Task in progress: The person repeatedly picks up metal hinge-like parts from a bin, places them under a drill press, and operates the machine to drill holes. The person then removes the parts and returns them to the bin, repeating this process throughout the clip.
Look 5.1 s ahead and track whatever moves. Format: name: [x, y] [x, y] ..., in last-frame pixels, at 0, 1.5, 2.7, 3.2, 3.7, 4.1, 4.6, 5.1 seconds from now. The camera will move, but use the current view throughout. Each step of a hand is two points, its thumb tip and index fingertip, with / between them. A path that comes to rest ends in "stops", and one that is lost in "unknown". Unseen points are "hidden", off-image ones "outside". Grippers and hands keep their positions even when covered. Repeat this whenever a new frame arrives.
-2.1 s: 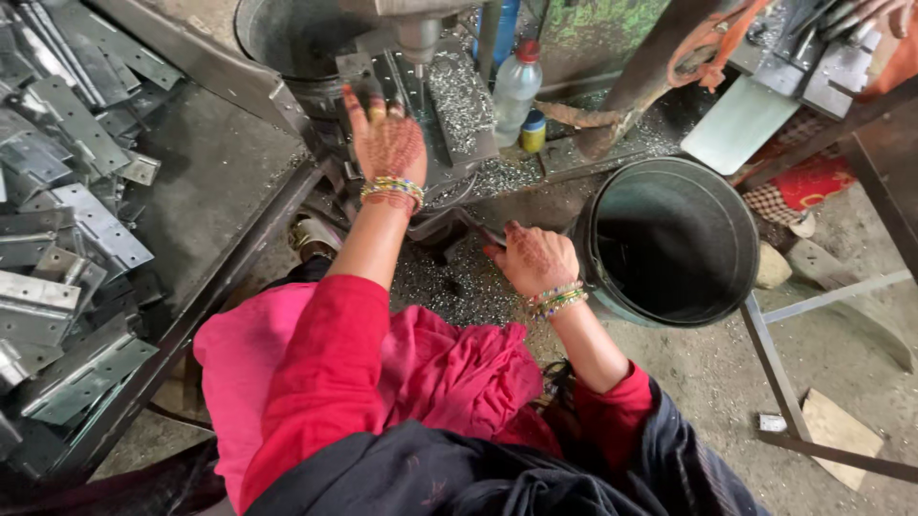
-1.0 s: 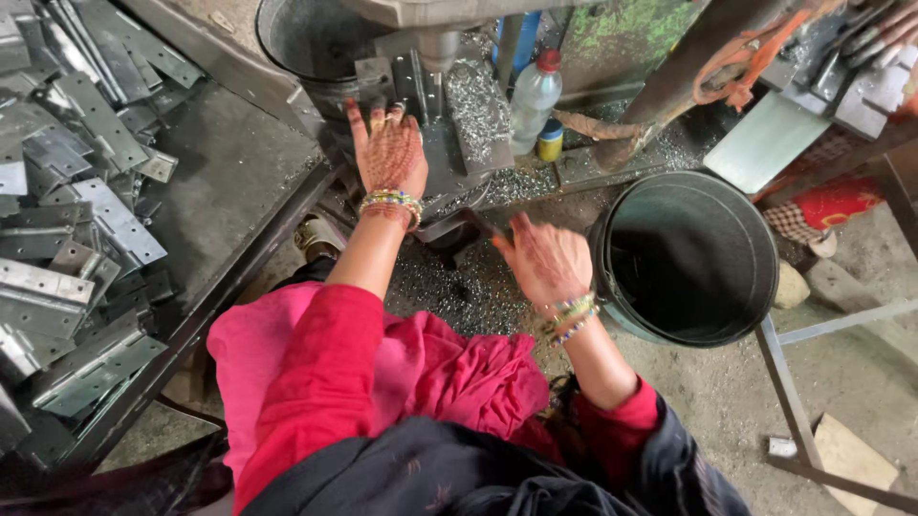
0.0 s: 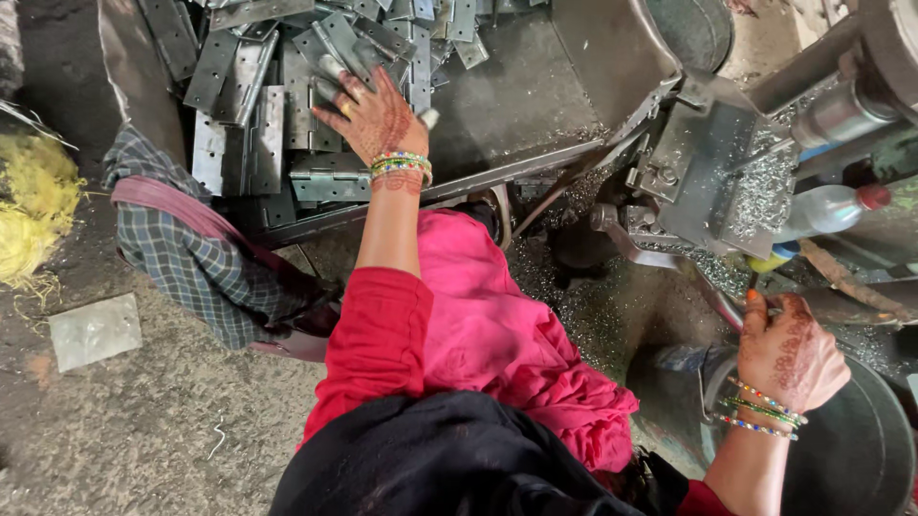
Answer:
steel hinge: hidden [454, 132] [709, 211] [708, 191] [712, 175] [708, 170] [714, 140] [725, 118]
bent metal drill press lever: [713, 291] [719, 295] [712, 301] [677, 318] [672, 307] [662, 322] [671, 312] [679, 306]
left hand: [399, 106]/[371, 66] [464, 160]/[437, 117] [698, 268]/[679, 228] [689, 233]/[681, 209] [691, 216]/[675, 215] [691, 208]/[690, 183] [694, 174]/[678, 167] [703, 151]/[689, 147]
right hand: [751, 294]/[776, 311] [747, 296]/[764, 307] [708, 330]/[734, 325] [671, 339]/[689, 343] [673, 344]/[694, 349] [657, 347]/[676, 354] [666, 343]/[684, 348] [674, 333]/[695, 343]

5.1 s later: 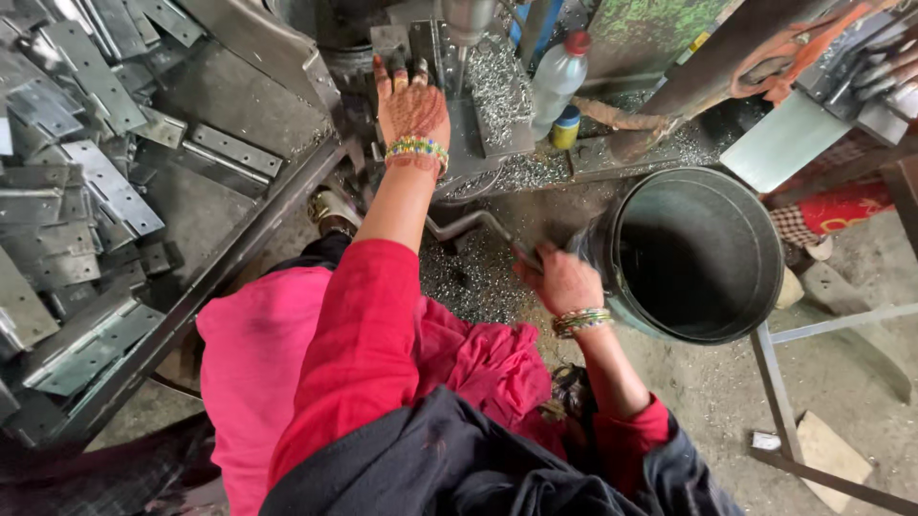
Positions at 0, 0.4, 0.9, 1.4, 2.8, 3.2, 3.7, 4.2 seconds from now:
steel hinge: [433, 60] [463, 182] [460, 130] [443, 128] [440, 81] [446, 67] [445, 70] [433, 75]
bent metal drill press lever: [509, 241] [523, 214] [518, 226] [511, 249] [514, 249] [516, 249] [514, 251] [503, 256]
left hand: [435, 99]/[427, 101] [444, 197]/[447, 174] [472, 147]/[460, 144] [470, 162]/[443, 136] [440, 110]/[428, 109] [447, 110]/[437, 101] [446, 119]/[438, 109] [434, 122]/[421, 113]
right hand: [516, 268]/[542, 263] [528, 206]/[548, 200] [535, 211]/[551, 207] [517, 272]/[548, 274] [520, 276]/[548, 270] [520, 277]/[544, 273] [517, 279]/[540, 273] [509, 279]/[532, 274]

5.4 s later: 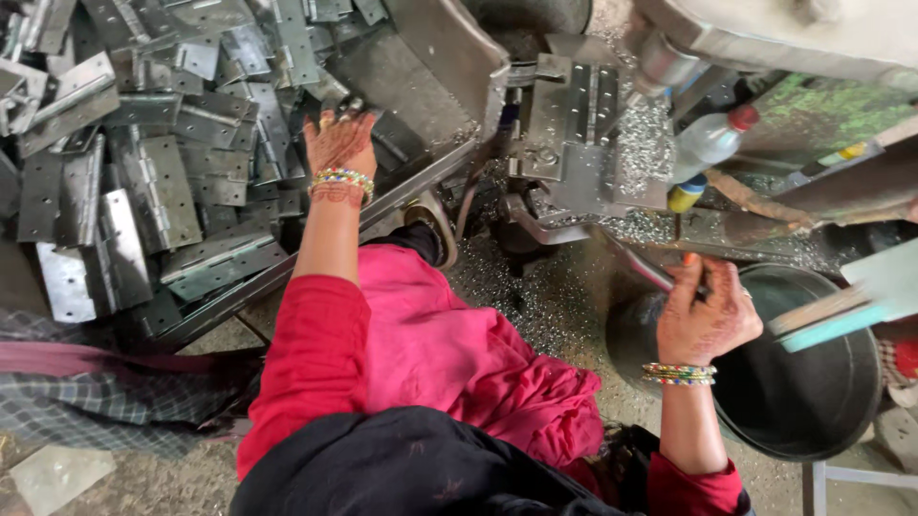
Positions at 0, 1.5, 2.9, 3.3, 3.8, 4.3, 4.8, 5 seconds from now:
steel hinge: [379, 138] [581, 205] [600, 154] [601, 149] [600, 147] [614, 130] [608, 107] [607, 118]
bent metal drill press lever: [634, 259] [630, 271] [592, 288] [587, 290] [586, 294] [589, 293] stops
left hand: [363, 138]/[366, 118] [523, 175]/[518, 160] [567, 188]/[555, 187] [569, 184]/[559, 181] [562, 182]/[554, 180] [570, 172]/[561, 168] [569, 142]/[558, 142] [565, 145]/[555, 141]
right hand: [694, 259]/[693, 266] [671, 265]/[681, 272] [589, 315]/[611, 320] [587, 320]/[607, 327] [585, 324]/[602, 328] [588, 320]/[605, 326] [590, 319]/[612, 326] [598, 317]/[621, 328]

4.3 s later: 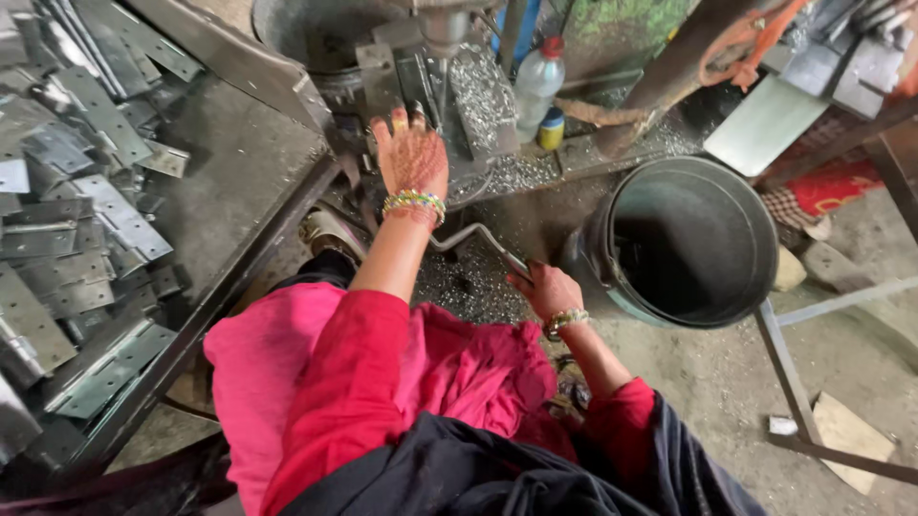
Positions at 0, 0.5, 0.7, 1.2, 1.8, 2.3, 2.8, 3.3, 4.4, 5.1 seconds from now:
steel hinge: [425, 95] [415, 77] [418, 86] [416, 84] [418, 97] [422, 125] [427, 161] [434, 132] [422, 88] [418, 68]
bent metal drill press lever: [501, 251] [499, 249] [498, 246] [501, 242] [490, 218] [485, 210] [487, 210] [486, 215] [500, 233] [502, 252]
left hand: [430, 146]/[423, 146] [421, 119]/[413, 123] [418, 124]/[410, 123] [419, 123]/[410, 120] [416, 136]/[411, 146] [438, 145]/[440, 127] [437, 199]/[425, 171] [442, 165]/[428, 151] [431, 136]/[421, 136] [419, 112]/[412, 110]
right hand: [507, 276]/[527, 275] [506, 274]/[530, 273] [513, 270]/[539, 271] [511, 263]/[537, 264] [496, 224]/[527, 223] [497, 200]/[525, 205] [503, 206]/[530, 207] [511, 230]/[535, 222] [516, 256]/[537, 247] [508, 280]/[531, 281]

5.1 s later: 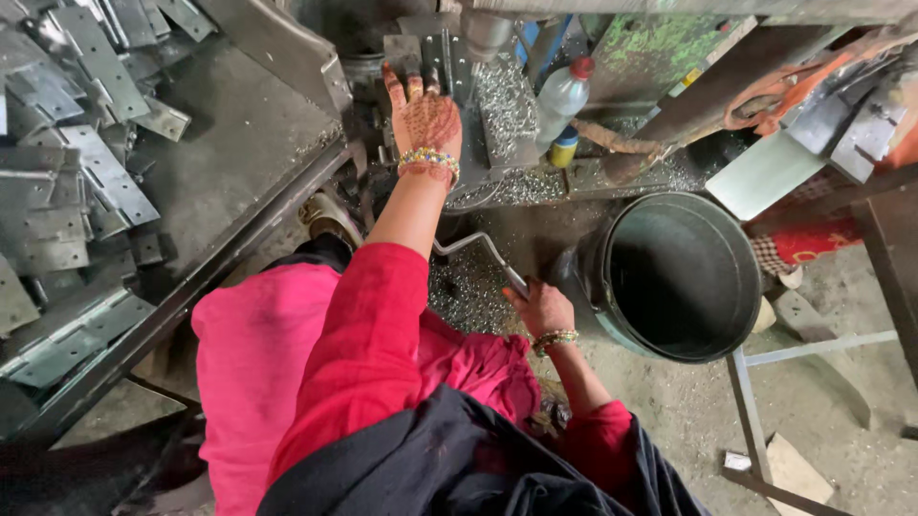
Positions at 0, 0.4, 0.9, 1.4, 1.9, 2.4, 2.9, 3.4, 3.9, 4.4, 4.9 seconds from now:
steel hinge: hidden hidden hidden [78, 96] [249, 146] [390, 177] [458, 163] [453, 137] [448, 125] [443, 99] [447, 93]
bent metal drill press lever: [502, 264] [492, 241] [490, 223] [489, 220] [490, 229] [512, 238] [507, 235] [509, 259] stops
left hand: [441, 114]/[434, 109] [320, 169]/[316, 146] [146, 122]/[108, 104] [131, 83]/[105, 82] [222, 153]/[224, 154] [364, 181]/[351, 145] [479, 212]/[446, 195] [462, 185]/[444, 177] [453, 172]/[440, 166] [443, 143]/[435, 143] [445, 129]/[436, 125]
right hand: [505, 292]/[527, 296] [522, 252]/[535, 243] [543, 211]/[541, 223] [543, 199]/[546, 214] [531, 214]/[538, 223] [548, 230]/[558, 236] [524, 263]/[547, 259] [518, 284]/[543, 281] [508, 296]/[527, 291] [508, 290]/[531, 284] [511, 290]/[534, 291]

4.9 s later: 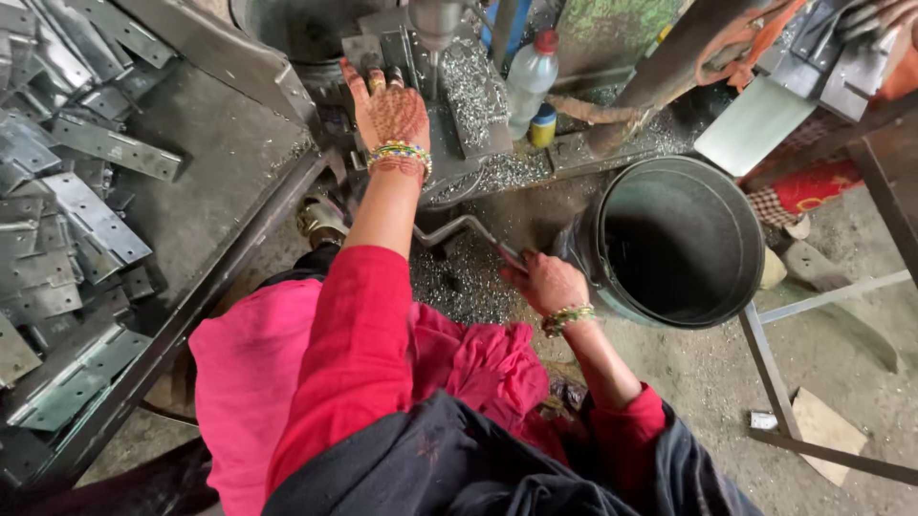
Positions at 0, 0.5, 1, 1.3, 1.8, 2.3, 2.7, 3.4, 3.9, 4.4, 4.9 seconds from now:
steel hinge: [407, 69] [407, 50] [410, 129] [430, 123] [413, 117] [413, 108] [407, 96] [403, 103] [404, 78] [402, 70] [398, 67]
bent metal drill press lever: [493, 242] [492, 230] [482, 215] [487, 219] [482, 212] [491, 235] [490, 241] [485, 233] [486, 229] [489, 241] [486, 237]
left hand: [411, 108]/[402, 105] [414, 95]/[403, 90] [422, 140]/[422, 118] [457, 141]/[444, 145] [437, 150]/[407, 132] [435, 153]/[411, 153] [425, 144]/[407, 129] [417, 156]/[402, 162] [419, 134]/[407, 136] [404, 111]/[396, 109] [403, 106]/[392, 106]
right hand: [503, 268]/[527, 265] [506, 254]/[530, 237] [493, 191]/[518, 189] [497, 205]/[518, 199] [495, 224]/[519, 209] [505, 261]/[530, 248] [495, 265]/[520, 258] [495, 256]/[522, 249] [499, 259]/[525, 257] [500, 272]/[528, 270] [496, 266]/[523, 260]

